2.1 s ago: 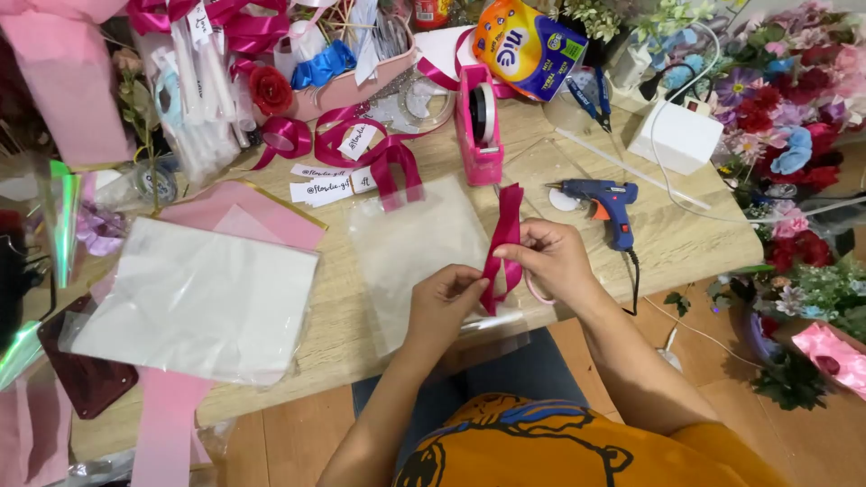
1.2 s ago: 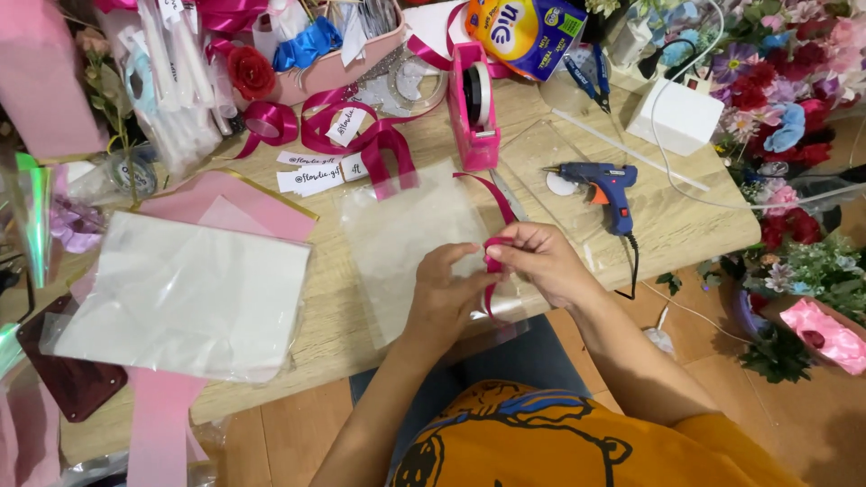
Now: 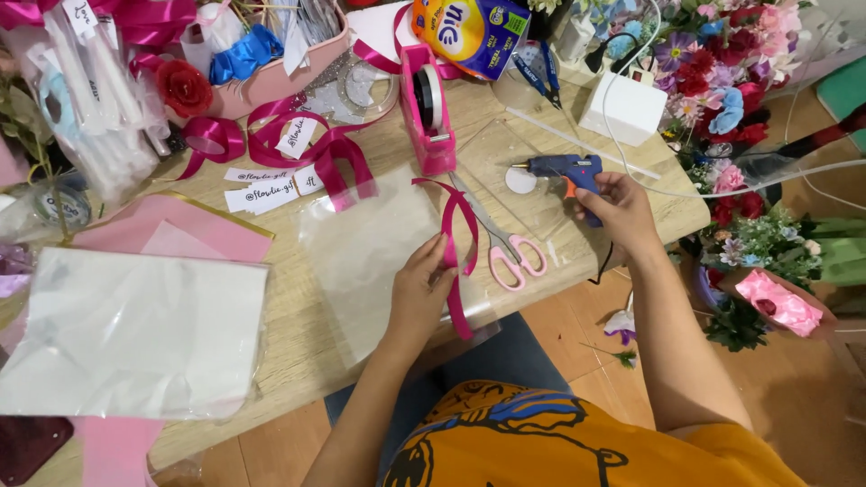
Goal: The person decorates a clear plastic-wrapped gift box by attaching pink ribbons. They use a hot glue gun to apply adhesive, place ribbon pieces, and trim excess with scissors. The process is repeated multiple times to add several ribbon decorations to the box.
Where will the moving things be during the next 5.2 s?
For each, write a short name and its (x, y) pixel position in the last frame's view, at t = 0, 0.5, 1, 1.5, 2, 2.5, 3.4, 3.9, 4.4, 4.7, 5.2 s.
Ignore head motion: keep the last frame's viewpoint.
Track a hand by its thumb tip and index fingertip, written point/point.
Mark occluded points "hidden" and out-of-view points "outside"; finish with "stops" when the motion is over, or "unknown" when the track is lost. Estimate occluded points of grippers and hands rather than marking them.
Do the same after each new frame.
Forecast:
blue hot glue gun: (574, 173) (551, 190) (475, 190) (458, 183) (430, 201) (489, 170) (512, 286) (505, 293) (500, 300) (478, 329) (608, 207)
magenta satin ribbon strip: (451, 260) (437, 265) (438, 264) (437, 265) (439, 267) (439, 263) (434, 248) stops
left hand: (455, 274)/(446, 232) (441, 274)/(434, 241) (442, 274)/(425, 224) (440, 275)/(424, 224) (441, 277)/(424, 225) (445, 275)/(427, 224) (453, 286)/(422, 228) (453, 296)/(420, 226) (457, 297)/(417, 227) (459, 297)/(417, 227) (468, 295)/(421, 219)
right hand: (572, 192)/(592, 180) (554, 218)/(557, 228) (484, 207)/(489, 205) (464, 200)/(476, 199) (446, 225)/(457, 200) (490, 178)/(496, 184) (533, 305)/(528, 284) (517, 316)/(518, 292) (514, 317)/(515, 287) (497, 342)/(497, 311) (620, 226)/(615, 225)

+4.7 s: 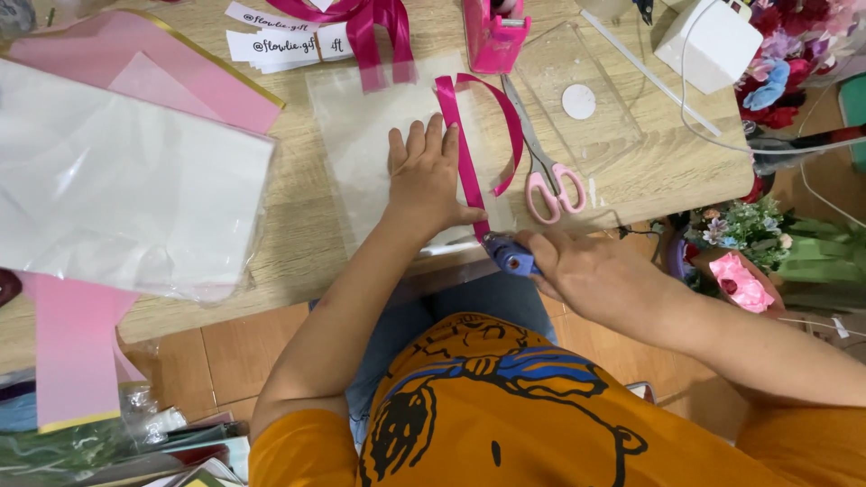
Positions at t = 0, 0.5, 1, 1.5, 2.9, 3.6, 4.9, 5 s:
blue hot glue gun: (513, 256) (694, 147) (627, 109) (622, 115) stops
magenta satin ribbon strip: (464, 161) (465, 160) (468, 159) (469, 161) (456, 151) (437, 240) (456, 231) (455, 232)
left hand: (481, 220)/(451, 131) (488, 220)/(454, 124) (478, 179)/(454, 129) (442, 129)/(418, 94) (372, 219)/(360, 219) (448, 229)/(450, 241) (436, 253)/(442, 251) (431, 251)/(437, 249)
right hand: (526, 273)/(532, 240) (698, 171)/(687, 170) (620, 126)/(641, 130) (568, 151)/(580, 145) (448, 157)/(456, 149) (450, 253)/(456, 244) (491, 226)/(466, 227) (496, 245)/(481, 246)

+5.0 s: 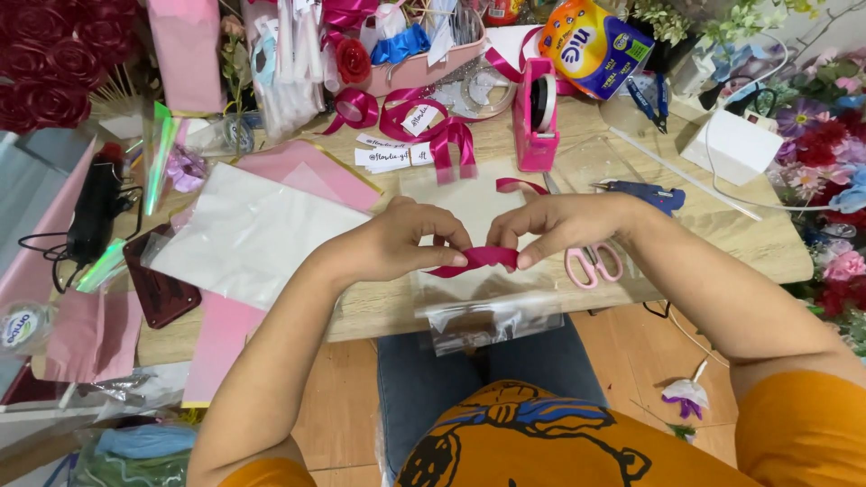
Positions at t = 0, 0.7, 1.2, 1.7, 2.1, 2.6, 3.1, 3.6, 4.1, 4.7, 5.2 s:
magenta satin ribbon strip: (487, 256) (453, 143) (447, 131) (448, 129) (450, 130) (448, 131) (448, 132) (448, 130) (449, 123) (450, 125) (453, 130)
left hand: (466, 261)/(472, 263) (444, 166)/(449, 155) (439, 160)/(444, 149) (440, 169)/(439, 146) (441, 168)/(439, 143) (440, 176)/(442, 146) (440, 177)/(442, 149) (442, 174)/(440, 148) (436, 163)/(437, 140) (460, 203)/(453, 178) (462, 203)/(452, 176)
right hand: (517, 266)/(507, 270) (474, 164)/(468, 148) (461, 152)/(461, 141) (466, 163)/(463, 142) (467, 168)/(466, 144) (467, 172)/(466, 149) (467, 172)/(465, 150) (467, 172)/(466, 149) (476, 158)/(469, 139) (479, 197)/(467, 177) (481, 194)/(469, 173)

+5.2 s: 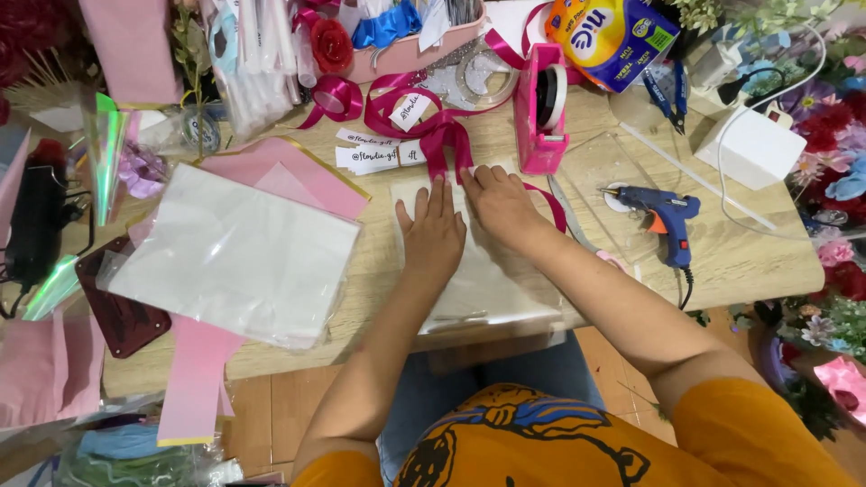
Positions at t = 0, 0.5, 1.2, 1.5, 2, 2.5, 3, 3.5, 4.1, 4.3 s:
magenta satin ribbon strip: (447, 135) (447, 135) (447, 135) (447, 135) (444, 142) (433, 146) (398, 50) (432, 140) (441, 145) (441, 145)
magenta satin ribbon strip: (556, 208) (556, 208) (556, 208) (556, 208) (556, 208) (556, 208) (556, 208) (556, 208) (556, 208) (572, 229)
clear plastic gift bag: (475, 262) (475, 262) (475, 262) (461, 264) (456, 277) (467, 291) (460, 262) (471, 276) (464, 256) (464, 256)
left hand: (457, 214)/(446, 184) (455, 210)/(444, 178) (417, 278)/(401, 263) (408, 273)/(401, 266) (415, 277)/(406, 248) (444, 290)/(454, 263) (441, 270)/(446, 251) (403, 283)/(367, 245) (462, 304)/(442, 264) (467, 298)/(449, 263)
right hand: (478, 202)/(464, 178) (500, 210)/(489, 187) (546, 257)/(546, 230) (483, 296)/(480, 272) (465, 265)/(463, 241) (481, 206)/(476, 177) (551, 161)/(530, 143) (514, 214)/(508, 188) (565, 209)/(573, 190) (563, 230)/(580, 207)

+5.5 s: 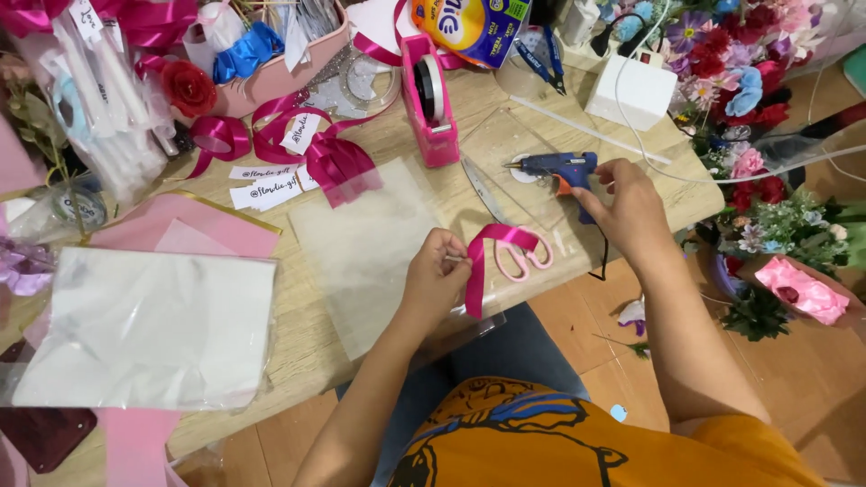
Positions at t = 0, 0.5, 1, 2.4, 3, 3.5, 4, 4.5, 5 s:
blue hot glue gun: (566, 170) (569, 169) (574, 164) (420, 167) (411, 164) (511, 220) (476, 294) (469, 295) (434, 325)
magenta satin ribbon strip: (480, 243) (435, 248) (419, 242) (414, 247) stops
left hand: (468, 263)/(462, 252) (438, 260)/(436, 234) (415, 249)/(419, 228) (424, 276)/(412, 229) (426, 279)/(414, 227) (428, 293)/(414, 229) stops
right hand: (578, 194)/(598, 175) (573, 190)/(596, 170) (582, 194)/(586, 199) (433, 192)/(452, 179) (422, 198)/(438, 175) (529, 235)/(521, 234) (498, 313)/(488, 287) (497, 313)/(486, 278) (470, 335)/(469, 309)

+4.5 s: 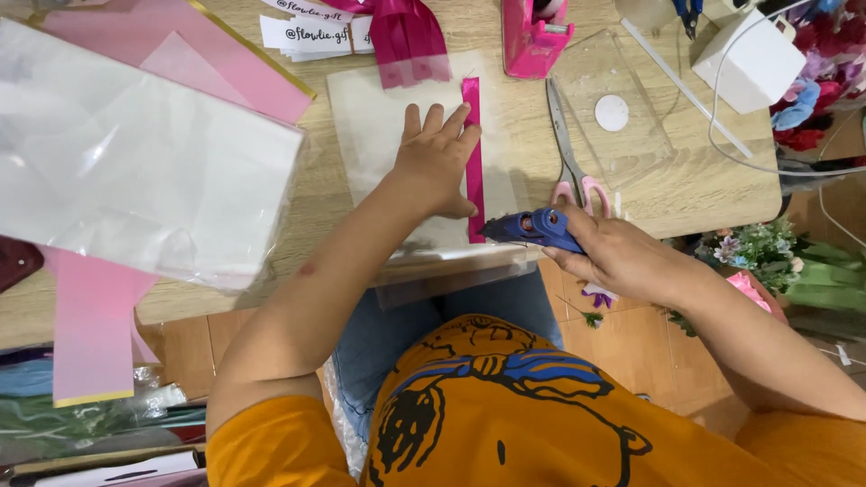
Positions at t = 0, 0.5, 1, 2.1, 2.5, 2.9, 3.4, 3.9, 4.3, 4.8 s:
blue hot glue gun: (534, 229) (500, 251) (697, 155) (658, 129) stops
magenta satin ribbon strip: (474, 161) (475, 161) (476, 159) (477, 160) (475, 163) (477, 168) (478, 151) (497, 178) (516, 193) (527, 189)
left hand: (467, 218)/(475, 135) (469, 219)/(477, 136) (474, 215)/(477, 131) (479, 130)/(477, 106) (450, 95)/(453, 87) (360, 1)/(326, 14) outside (497, 165)/(480, 158) (43, 37)/(27, 22) outside
right hand: (551, 256)/(546, 214) (525, 271)/(527, 243) (697, 182)/(685, 170) (527, 175)/(534, 167) (469, 155)/(488, 133) (473, 156)/(480, 139) (467, 141)/(483, 145) (504, 176)/(519, 164) (527, 187)/(547, 186) (536, 188)/(558, 185)

